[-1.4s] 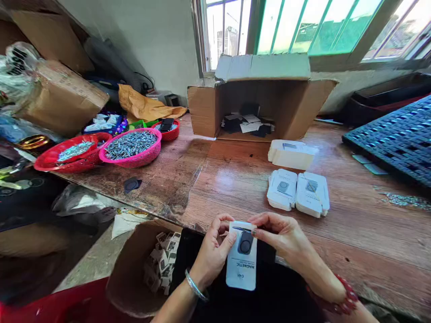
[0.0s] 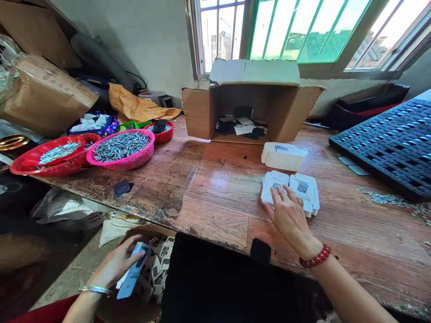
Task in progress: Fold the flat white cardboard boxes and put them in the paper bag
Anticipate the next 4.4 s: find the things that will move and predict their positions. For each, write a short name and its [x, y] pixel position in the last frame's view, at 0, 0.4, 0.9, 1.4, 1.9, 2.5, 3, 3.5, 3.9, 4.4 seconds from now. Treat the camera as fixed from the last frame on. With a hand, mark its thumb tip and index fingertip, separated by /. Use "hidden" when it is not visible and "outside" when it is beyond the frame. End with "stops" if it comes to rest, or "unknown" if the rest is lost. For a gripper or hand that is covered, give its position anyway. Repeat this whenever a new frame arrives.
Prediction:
white printed cardboard box: [275, 185] [272, 188] [247, 214] [228, 244] [235, 250] [235, 249] [235, 246] [233, 245] [234, 262] [230, 265]
left hand: [149, 249]/[145, 240] [198, 230]/[196, 233] [218, 218]/[218, 208] [230, 234]/[231, 232] [240, 238]/[248, 229] [239, 243]/[246, 241] [236, 236]/[234, 232] [230, 235]/[222, 211] [233, 240]/[230, 232] [233, 238]/[220, 218]
right hand: [267, 200]/[269, 190] [266, 202]/[264, 204] [269, 230]/[255, 220] [254, 238]/[240, 229] [239, 238]/[243, 237] [240, 232]/[245, 224] [232, 226]/[233, 234] [239, 224]/[239, 216] [239, 219]/[238, 234] [235, 225]/[234, 232]

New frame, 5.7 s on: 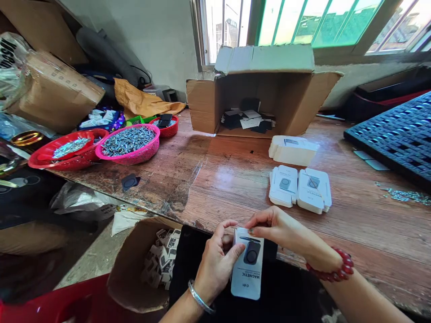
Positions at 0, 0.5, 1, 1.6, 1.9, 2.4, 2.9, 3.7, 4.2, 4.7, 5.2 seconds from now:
white printed cardboard box: [248, 263] [242, 252] [211, 266] hidden hidden hidden hidden hidden hidden hidden hidden
white printed cardboard box: [284, 183] [284, 183] [284, 183] [282, 184] [285, 184] [286, 184] [285, 185] [261, 199] [272, 199] [274, 203] [243, 225]
stack of flat white boxes: [284, 187] [284, 187] [284, 187] [284, 187] [284, 187] [286, 186] [289, 186] [265, 200] [279, 201] [274, 199] [274, 199]
left hand: [246, 243]/[238, 224] [239, 230]/[235, 220] [218, 241]/[215, 234] [189, 238]/[189, 240] [229, 229]/[230, 227] [289, 170]/[286, 164] [265, 175]/[271, 172] [258, 207]/[255, 199] [269, 211]/[264, 196] [271, 209]/[264, 187] [247, 225]/[250, 220]
right hand: [248, 232]/[242, 236] [245, 227]/[245, 224] [239, 227]/[233, 225] [270, 201]/[272, 201] [275, 202]/[273, 201] [283, 215]/[284, 219] [284, 217]/[278, 213] [268, 198]/[266, 193] [272, 200]/[266, 189] [264, 189]/[271, 193] [247, 211]/[252, 206]

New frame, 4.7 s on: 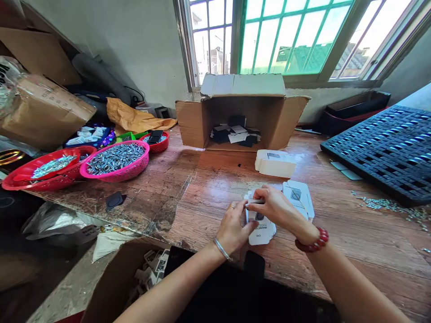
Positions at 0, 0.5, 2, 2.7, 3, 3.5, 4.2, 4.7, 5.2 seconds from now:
white printed cardboard box: [257, 218] [223, 245] [220, 271] [216, 274] [222, 277] [224, 275] [218, 278] [137, 302] hidden
white printed cardboard box: hidden [246, 211] [246, 211] [246, 211] [246, 211] [246, 211] [246, 211] [252, 209] [219, 236]
left hand: [257, 224]/[250, 201] [229, 243]/[235, 237] [229, 251]/[218, 233] [226, 247]/[219, 233] [232, 258]/[226, 239] [232, 260]/[222, 235] [224, 249]/[216, 250] [146, 274]/[146, 261] [214, 216]/[239, 230]
right hand: [249, 203]/[256, 207] [231, 228]/[235, 223] [227, 230]/[234, 246] [224, 240]/[220, 242] [227, 240]/[224, 243] [231, 247]/[223, 249] [227, 245]/[224, 249] [244, 225]/[251, 210] [239, 255]/[226, 248]

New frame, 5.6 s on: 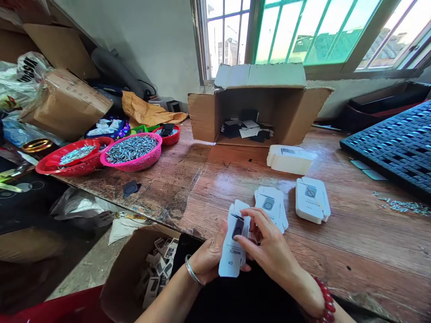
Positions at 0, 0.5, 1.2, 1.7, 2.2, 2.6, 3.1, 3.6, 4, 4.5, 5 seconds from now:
white printed cardboard box: [235, 240] [240, 260] [236, 234] [233, 233] [238, 241] [235, 257] [232, 262] [235, 262] [231, 259] [232, 266] [147, 284]
left hand: [227, 219]/[254, 235] [245, 255]/[255, 253] [238, 229]/[240, 232] [234, 229]/[219, 210] [238, 238]/[230, 214] [238, 239]/[231, 231] [238, 243]/[229, 227] [242, 250]/[232, 232] [236, 239]/[227, 226] [236, 241]/[229, 232] [159, 264]/[163, 255]
right hand: [241, 232]/[240, 215] [241, 241]/[259, 251] [238, 223]/[242, 234] [236, 225]/[235, 224] [245, 226]/[245, 217] [244, 219]/[245, 223] [238, 232]/[238, 231] [244, 233]/[238, 236] [238, 235]/[229, 221] [238, 232]/[236, 236] [256, 222]/[256, 210]

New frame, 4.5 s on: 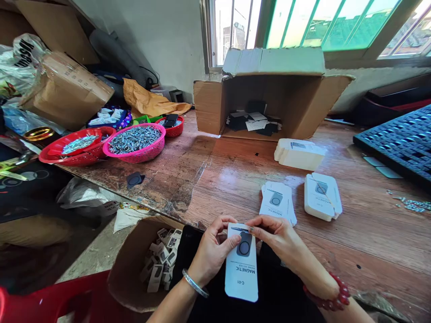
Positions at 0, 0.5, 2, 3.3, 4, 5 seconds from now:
white printed cardboard box: [242, 262] [152, 274] hidden hidden hidden hidden
white printed cardboard box: [277, 202] [275, 202] [246, 257] [246, 242] [245, 262] [247, 267]
left hand: [244, 236]/[236, 227] [164, 255]/[168, 246] [252, 251]/[259, 253] [241, 227]/[231, 214] [242, 233]/[227, 219] [250, 246]/[237, 225]
right hand: [246, 228]/[243, 231] [263, 218]/[263, 205] [246, 240]/[264, 251] [250, 222]/[247, 212] [247, 223]/[244, 224] [251, 235]/[244, 239]

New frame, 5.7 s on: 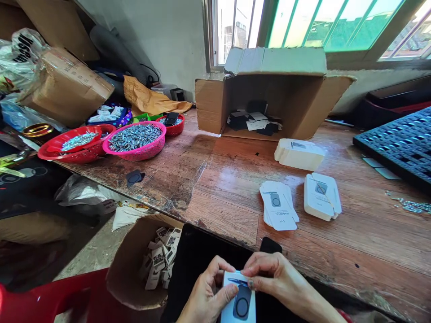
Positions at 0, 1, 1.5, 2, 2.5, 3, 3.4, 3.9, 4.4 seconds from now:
white printed cardboard box: [277, 204] [277, 204] [279, 202] [253, 229] [245, 254] [247, 273] [251, 277] [240, 241] [246, 236]
left hand: [239, 288]/[232, 279] [157, 232]/[159, 227] [233, 223]/[233, 226] [251, 225]/[255, 224] [250, 247]/[260, 253] [254, 275]/[264, 246] [251, 279]/[263, 262] [239, 237]/[241, 235] [236, 228]/[228, 206]
right hand: [243, 283]/[241, 283] [269, 208]/[278, 198] [282, 203]/[289, 193] [256, 220]/[256, 205] [248, 234]/[255, 239] [253, 250]/[258, 250] [245, 257]/[253, 260] [248, 228]/[244, 230] [253, 222]/[255, 208]

